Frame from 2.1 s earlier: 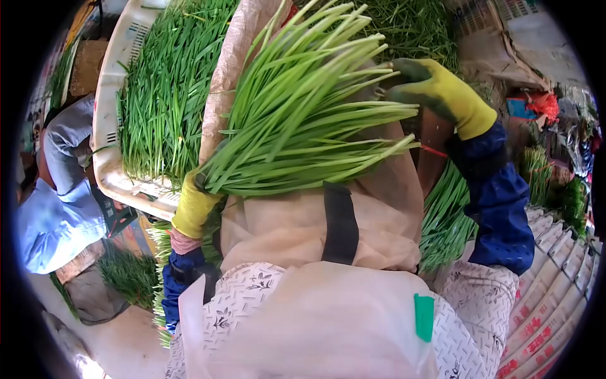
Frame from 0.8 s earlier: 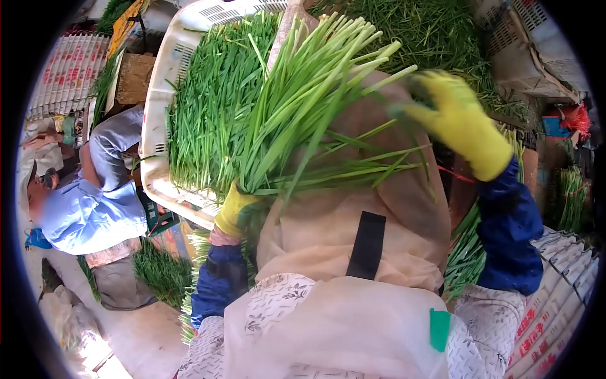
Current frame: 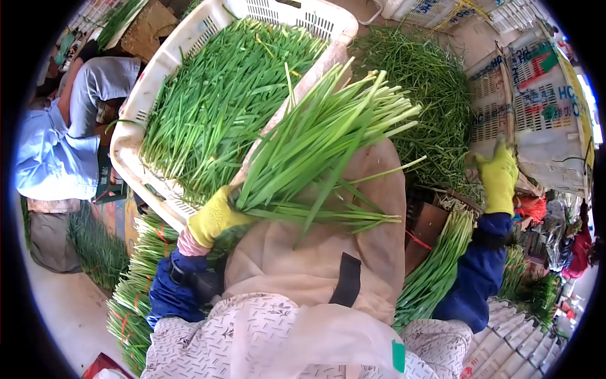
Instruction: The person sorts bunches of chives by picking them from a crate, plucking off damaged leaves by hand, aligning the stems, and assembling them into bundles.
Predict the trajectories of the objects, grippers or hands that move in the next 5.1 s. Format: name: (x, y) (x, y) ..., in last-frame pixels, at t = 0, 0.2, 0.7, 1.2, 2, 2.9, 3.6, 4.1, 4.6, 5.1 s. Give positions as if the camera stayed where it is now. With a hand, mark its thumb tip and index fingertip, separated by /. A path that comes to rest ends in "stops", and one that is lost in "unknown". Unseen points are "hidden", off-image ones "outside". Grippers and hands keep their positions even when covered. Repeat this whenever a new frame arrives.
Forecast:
bunch of green chives: (312, 142) (313, 149) (319, 162) (319, 169) (340, 140) (493, 184) (289, 190) (283, 190) (294, 193) (302, 186)
left hand: (264, 220)/(267, 188) (264, 224)/(266, 188) (258, 223)/(257, 187) (255, 224)/(259, 186) (247, 113)/(295, 75) (363, 181)/(371, 79) (225, 158)/(263, 120) (221, 158)/(258, 124) (264, 147)/(289, 102) (263, 127)/(283, 104)
right hand: (484, 141)/(497, 126) (433, 107)/(443, 77) (419, 125)/(414, 114) (423, 145)/(417, 139) (393, 243)/(315, 248) (515, 197)/(479, 137) (340, 271)/(357, 208) (312, 211)/(323, 149) (319, 197)/(330, 160) (320, 153)/(325, 144)

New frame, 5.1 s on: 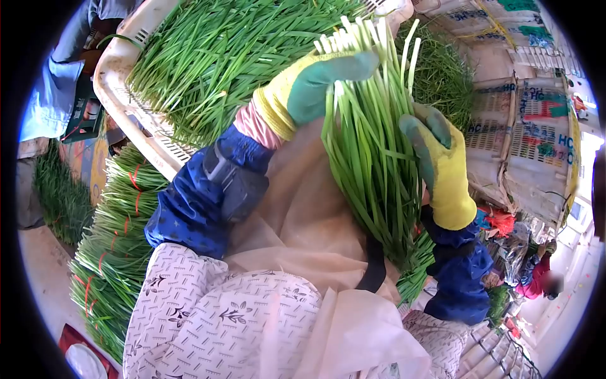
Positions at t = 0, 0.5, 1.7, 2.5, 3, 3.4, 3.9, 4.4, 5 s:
bunch of green chives: (374, 147) (374, 169) (558, 128) (447, 76) (443, 87) (436, 87) (414, 93) (405, 91) (399, 82)
single chive stalk: hidden hidden hidden hidden (536, 71) (517, 13) hidden hidden hidden
left hand: (355, 70)/(376, 55) (376, 58)/(395, 54) unknown
right hand: (407, 119)/(403, 111) (440, 129)/(433, 102) (486, 208)/(523, 174) (486, 130)/(487, 121) (583, 166)/(582, 145) (592, 144)/(578, 105) (554, 133)/(563, 119) (503, 160)/(496, 150) (456, 106)/(455, 101)

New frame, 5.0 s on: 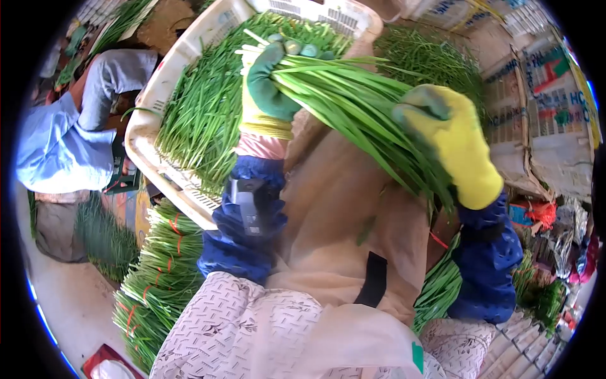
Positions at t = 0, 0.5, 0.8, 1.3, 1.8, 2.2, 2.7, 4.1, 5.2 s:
bunch of green chives: (350, 109) (354, 114) (351, 109) (367, 130) (370, 127) (369, 136) (359, 140) (340, 152) (330, 158)
single chive stalk: hidden (383, 32) outside (414, 16) (411, 45) (444, 66) hidden hidden hidden
left hand: (277, 47)/(278, 39) (288, 41)/(293, 29) (298, 38)/(304, 31) (304, 39)/(312, 31) (308, 52)/(332, 32) (307, 61)/(317, 44) (241, 76)/(251, 70) (219, 110)/(225, 101) (212, 107)/(221, 107)
right hand: (406, 111)/(408, 105) outside/(363, 13) outside (358, 90)/(362, 58) (384, 22)/(356, 30) (480, 1)/outside (482, 104)/(478, 97) (434, 138)/(429, 127) (484, 158)/(480, 149)

